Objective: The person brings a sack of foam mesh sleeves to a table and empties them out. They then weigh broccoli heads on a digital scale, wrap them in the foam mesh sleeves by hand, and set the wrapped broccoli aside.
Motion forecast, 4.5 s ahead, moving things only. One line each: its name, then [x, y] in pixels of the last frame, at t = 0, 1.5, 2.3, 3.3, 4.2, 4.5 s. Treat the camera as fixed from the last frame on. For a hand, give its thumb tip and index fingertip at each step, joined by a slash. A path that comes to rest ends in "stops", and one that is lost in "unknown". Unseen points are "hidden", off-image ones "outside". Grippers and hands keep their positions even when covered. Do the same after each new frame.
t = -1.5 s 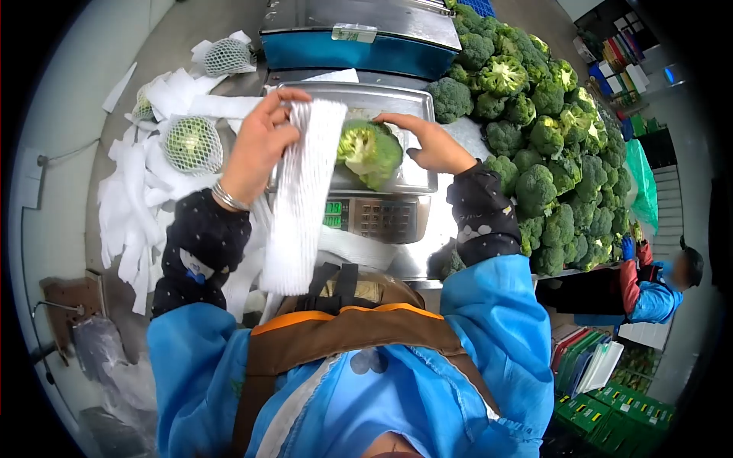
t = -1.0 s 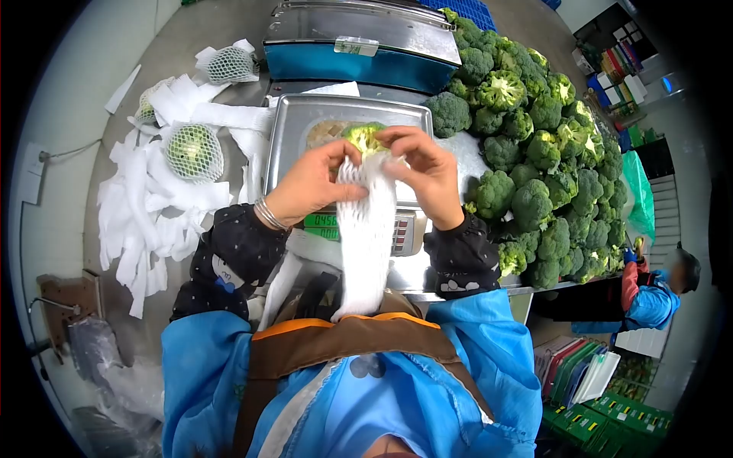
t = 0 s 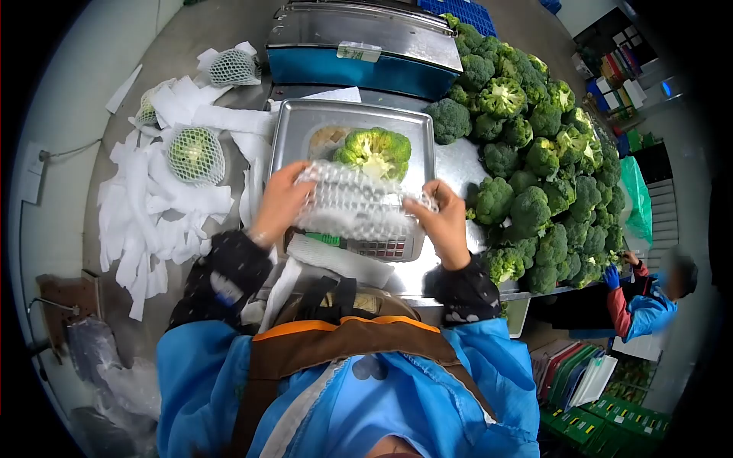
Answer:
broccoli head: [374, 153] [231, 83] [229, 96] stops
white foam mesh sleeve: [357, 203] [230, 85] [228, 97] stops
broccoli head: [448, 120] [448, 120] [464, 112] hidden [393, 143] [393, 143]
white foam mesh sleeve: [235, 119] hidden [322, 76] [362, 235] [406, 230] [454, 230]
left hand: [318, 177]/[319, 167] [212, 98]/[222, 91] [291, 88]/[285, 81] [417, 174]/[416, 150] [363, 201]/[357, 170] [411, 187]/[411, 159]
right hand: [414, 195]/[421, 192] [443, 200]/[445, 190] [461, 120]/[476, 104] [416, 137]/[415, 115] [371, 223]/[396, 179] [432, 190]/[438, 162]

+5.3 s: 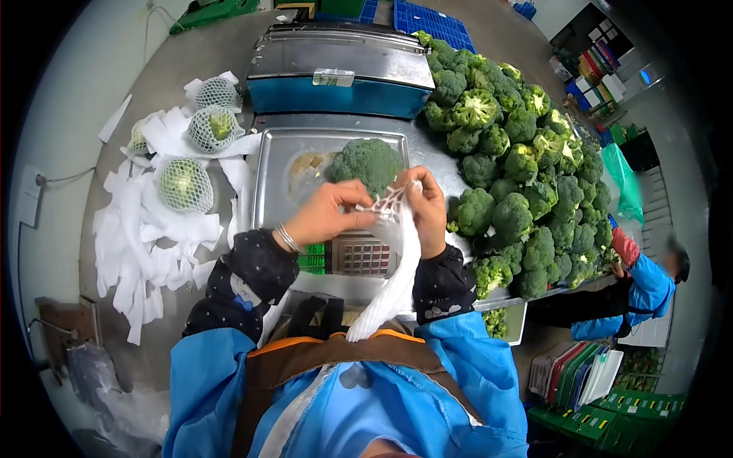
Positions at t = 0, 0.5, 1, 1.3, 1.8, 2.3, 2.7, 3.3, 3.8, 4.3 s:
broccoli head: [368, 166] [368, 166] [368, 166] [368, 166] [361, 202] [317, 256] [178, 130] [174, 101] stops
white foam mesh sleeve: [397, 263] [368, 245] [361, 221] [359, 192] [355, 207] [324, 259] [178, 130] [174, 100] stops
broccoli head: [491, 275] [491, 275] [491, 275] [491, 275] [491, 275] [491, 275] [491, 275] [491, 276] [381, 167] [365, 167]
white foam mesh sleeve: [334, 287] [334, 287] [334, 287] [334, 287] [334, 287] [334, 287] [334, 287] [351, 284] [360, 300] [356, 248]
left hand: [372, 221]/[373, 215] [347, 196]/[359, 202] [315, 205]/[321, 191] [318, 175]/[314, 172] [324, 174]/[329, 170] [279, 252]/[291, 237] [157, 138]/[169, 134] [328, 282]/[331, 275] [351, 289]/[352, 288] [382, 212]/[386, 155]
right hand: [407, 187]/[407, 183] [417, 258]/[384, 221] [411, 218]/[417, 206] [405, 178]/[411, 145] [395, 199]/[384, 216] [391, 247]/[358, 242] [437, 231]/[445, 220] [490, 272]/[513, 261] [393, 182]/[414, 170] [381, 204]/[391, 165]

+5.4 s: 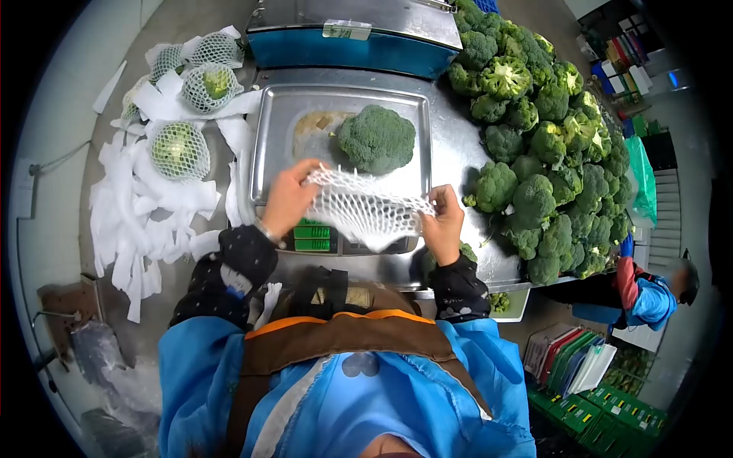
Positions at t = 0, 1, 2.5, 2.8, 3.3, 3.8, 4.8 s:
broccoli head: [376, 140] [348, 241] [211, 130] [162, 83] [143, 100] stops
white foam mesh sleeve: [369, 208] [353, 242] [215, 129] [163, 81] [140, 101] stops
broccoli head: [496, 187] [496, 187] [496, 187] [496, 187] [496, 183] [457, 122] [373, 135]
white foam mesh sleeve: [237, 143] [237, 143] [237, 143] [237, 143] hidden hidden [289, 190]
left hand: [319, 188]/[328, 170] [307, 220]/[342, 217] [217, 164]/[211, 140] [160, 101]/[168, 91] [253, 110]/[253, 111] [213, 101]/[210, 88] [308, 171]/[316, 140]
right hand: [425, 207]/[428, 197] [420, 217]/[384, 217] [420, 230]/[417, 224] [491, 246]/[505, 238] [478, 184]/[504, 159] [455, 134]/[457, 97] [346, 172]/[350, 140]

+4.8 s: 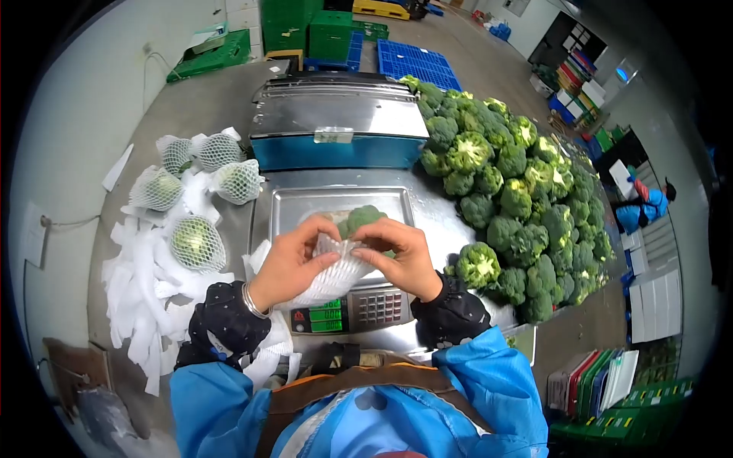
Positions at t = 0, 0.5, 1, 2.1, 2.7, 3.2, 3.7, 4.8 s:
broccoli head: [364, 222] [364, 222] [364, 222] [361, 301] [357, 307] [209, 189] [206, 176] [206, 176]
white foam mesh sleeve: [326, 273] [379, 319] [397, 311] [364, 303] [356, 309] [209, 187] [204, 174] [204, 174]
broccoli head: [478, 264] [478, 264] [478, 264] [478, 264] [478, 264] [478, 264] [471, 264] [359, 235]
left hand: [332, 260]/[336, 238] [380, 290]/[375, 264] [343, 242]/[358, 251] [335, 268]/[354, 260] [317, 303]/[342, 295] [190, 212]/[201, 199] [257, 253]/[257, 241] [298, 292]/[290, 265]
right hand: [359, 258]/[360, 236] [394, 267]/[396, 250] [416, 307]/[385, 285] [406, 302]/[391, 296] [422, 333]/[388, 306] [448, 292]/[450, 288] [473, 261]/[492, 247] [376, 263]/[379, 232]

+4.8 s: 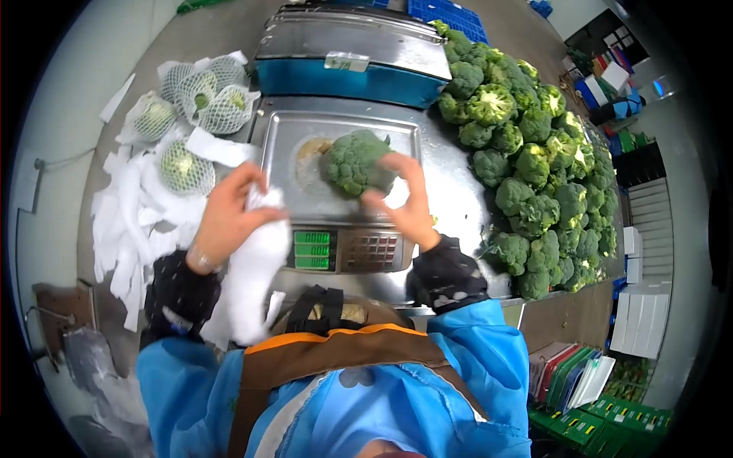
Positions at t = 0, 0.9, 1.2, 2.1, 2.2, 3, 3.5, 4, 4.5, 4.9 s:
broccoli head: [357, 164] [361, 163] [361, 163] [339, 280] [339, 279] [163, 117] [158, 126] stops
white foam mesh sleeve: [257, 263] [385, 257] [357, 236] [341, 278] [345, 272] [162, 115] [157, 125] stops
broccoli head: [440, 259] [440, 259] [440, 259] [440, 259] [440, 259] [440, 259] [415, 182] [379, 164] stops
white foam mesh sleeve: hidden hidden hidden hidden hidden hidden hidden [210, 156] [394, 255] [380, 273]
left hand: [277, 219]/[270, 187] [345, 212]/[361, 215] [314, 209]/[326, 197] [314, 251]/[327, 241] [305, 242]/[324, 235] [166, 131]/[150, 137] [241, 218]/[236, 202] [229, 173]/[219, 164] [416, 176]/[431, 125] [372, 180]/[381, 179]
right hand: [372, 197]/[381, 161] [434, 245]/[403, 200] [401, 236]/[407, 228] [400, 243]/[380, 247] [406, 233]/[379, 237] [455, 279]/[480, 250] [435, 206]/[441, 178] [432, 187]/[448, 162] [425, 166]/[432, 146] [403, 190]/[404, 170]

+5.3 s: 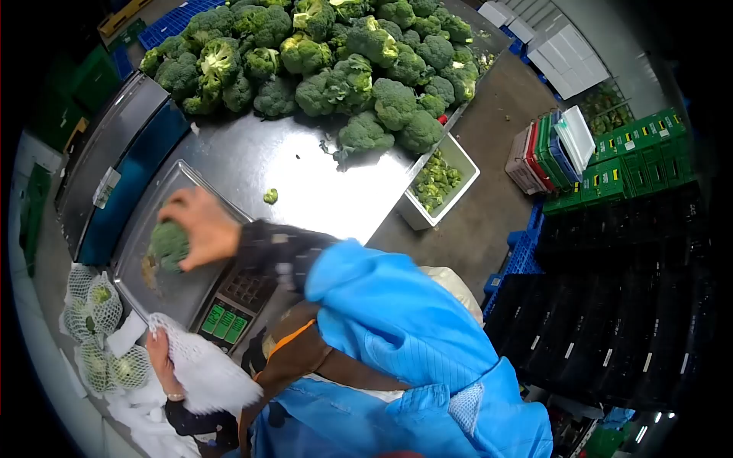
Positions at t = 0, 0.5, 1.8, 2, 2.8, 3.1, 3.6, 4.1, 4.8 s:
broccoli head: [172, 243] [314, 215] stops
white foam mesh sleeve: [204, 369] [214, 339] [244, 313] [247, 318] [225, 297] [188, 229] [251, 323] [154, 327] [87, 369]
broccoli head: [365, 135] [365, 135] [365, 135] [365, 135] [365, 135] [365, 135] [298, 297] [150, 321] [87, 369]
white foam mesh sleeve: [126, 334] [126, 334] [126, 334] [126, 334] [126, 334] [126, 334] [126, 334] [126, 334] [131, 320]
left hand: [143, 333]/[150, 326] [171, 323]/[174, 319] [167, 332]/[171, 311] [171, 339]/[177, 317] [165, 318]/[160, 303] [150, 242]/[152, 238] [185, 338]/[199, 320] [122, 364]/[116, 343] [126, 326]/[113, 313]
right hand: [189, 261]/[169, 216] [373, 120]/[404, 84] [149, 313]/[138, 296] [143, 274]/[149, 279] [233, 264]/[224, 251] [200, 221]/[198, 213] [213, 270]/[215, 289] [204, 354]/[183, 331] [225, 260]/[226, 258]

